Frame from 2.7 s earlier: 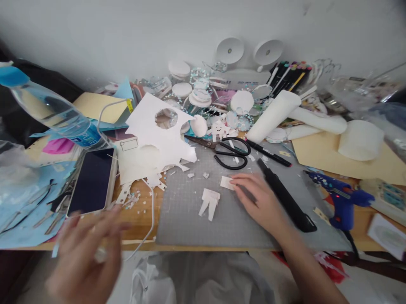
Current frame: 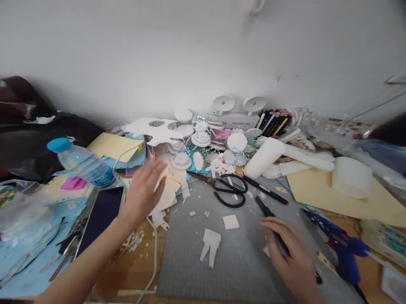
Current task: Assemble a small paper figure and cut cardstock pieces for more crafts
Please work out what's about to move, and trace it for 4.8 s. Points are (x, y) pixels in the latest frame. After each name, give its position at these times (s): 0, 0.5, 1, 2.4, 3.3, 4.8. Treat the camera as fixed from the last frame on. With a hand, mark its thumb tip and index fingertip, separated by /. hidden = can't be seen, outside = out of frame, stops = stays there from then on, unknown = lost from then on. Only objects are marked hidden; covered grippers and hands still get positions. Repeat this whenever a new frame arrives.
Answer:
black-handled scissors: (222, 187) (222, 187) (222, 187) (222, 187) (222, 187) (248, 213)
wide yellow cardstock scrap: (165, 176) (176, 179) (196, 240) (163, 193) stops
narrow yellow cardstock strip: hidden hidden (209, 240) (202, 251) (217, 237) (211, 232)
left hand: (165, 178)/(169, 165) (167, 184)/(173, 183) (190, 223)/(187, 217) (205, 232)/(206, 237) (205, 233)/(203, 232) (202, 237)/(204, 266)
right hand: (268, 230)/(261, 225) (239, 259)/(225, 251) (220, 259)/(214, 252) (212, 254)/(205, 263) (229, 236)/(229, 252) (239, 218)/(238, 224)

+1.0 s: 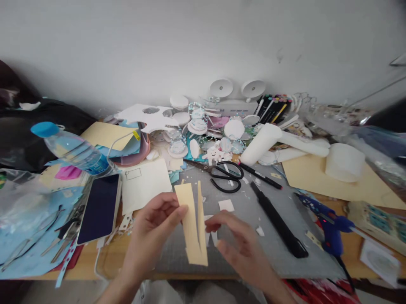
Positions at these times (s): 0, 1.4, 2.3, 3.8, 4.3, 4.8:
black-handled scissors: (218, 173) (218, 173) (218, 173) (241, 197) (259, 199) (257, 200)
wide yellow cardstock scrap: (189, 221) (158, 180) stops
narrow yellow cardstock strip: (202, 221) (196, 232) (211, 219) (205, 215) (212, 214) (205, 225)
left hand: (184, 206)/(181, 201) (199, 214)/(201, 219) (199, 216)/(197, 215) (196, 219)/(198, 245) (180, 211)/(188, 230) (201, 217)/(200, 237)
right hand: (213, 238)/(207, 232) (206, 235)/(199, 243) (222, 218)/(222, 232) (233, 201)/(232, 207) (230, 201)/(244, 206) (223, 207)/(239, 211)

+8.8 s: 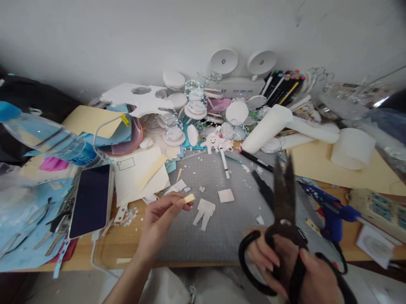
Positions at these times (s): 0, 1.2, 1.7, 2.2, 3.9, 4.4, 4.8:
black-handled scissors: (285, 236) (240, 190) (261, 195) (250, 231) hidden hidden hidden
narrow yellow cardstock strip: (187, 199) (206, 203) (213, 207) (198, 194) (206, 206) (205, 222) (207, 220)
short yellow cardstock piece: hidden hidden hidden hidden (220, 198) (216, 207) (210, 208)
left hand: (184, 201)/(189, 211) (204, 205)/(209, 213) (202, 208)/(203, 217) (184, 198)/(185, 210) (203, 205)/(206, 217) (205, 227)/(201, 242) (204, 223)/(203, 236)
right hand: (293, 246)/(272, 266) (210, 200)/(223, 201) (222, 202)/(235, 205) (239, 237)/(246, 255) unknown

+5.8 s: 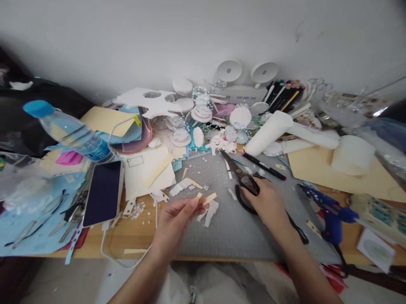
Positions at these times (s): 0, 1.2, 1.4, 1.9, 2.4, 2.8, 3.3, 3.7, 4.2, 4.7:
black-handled scissors: (246, 181) (293, 189) (287, 187) (280, 188) (288, 190) (289, 194) (294, 199) stops
narrow yellow cardstock strip: (199, 197) (197, 203) (196, 203) (196, 203) (198, 205) (196, 203) (211, 207) (204, 206) (202, 205) (206, 208)
short yellow cardstock piece: (210, 198) (207, 206) (205, 207) (205, 205) (207, 208) (205, 206) (219, 208) (225, 215) (231, 207) (214, 203)
long black utility knife: (296, 229) (296, 229) (283, 206) (275, 210) stops
left hand: (199, 202)/(201, 200) (197, 205)/(199, 206) (196, 205)/(198, 206) (196, 205)/(199, 206) (198, 208)/(200, 209) (197, 206)/(199, 205) (214, 211)/(217, 210) (210, 215)/(211, 212) (203, 210)/(206, 209) (206, 207)/(209, 207)
right hand: (242, 184)/(247, 181) (293, 200)/(302, 200) (286, 194)/(293, 194) (279, 197)/(286, 194) (287, 198)/(294, 197) (287, 206)/(294, 202) (262, 215)/(258, 208) (230, 212)/(227, 211) (238, 210)/(229, 206) (225, 219)/(213, 207)

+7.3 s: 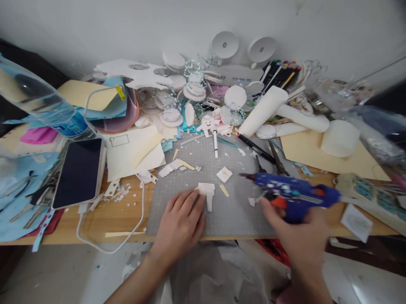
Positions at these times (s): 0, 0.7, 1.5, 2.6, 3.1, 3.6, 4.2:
blue hot glue gun: (296, 194) (252, 191) (251, 192) (319, 191) (344, 192) (350, 191) (350, 191)
left hand: (201, 213)/(206, 197) (201, 208)/(205, 193) (200, 208)/(203, 192) (190, 207)/(198, 193) (188, 194)/(193, 196) (184, 195)/(191, 197) (187, 194)/(189, 194)
right hand: (268, 198)/(286, 207) (245, 197)/(248, 199) (245, 196)/(248, 199) (302, 193)/(303, 196) (332, 195)/(354, 209) (284, 220)/(281, 217) (214, 196)/(211, 191)

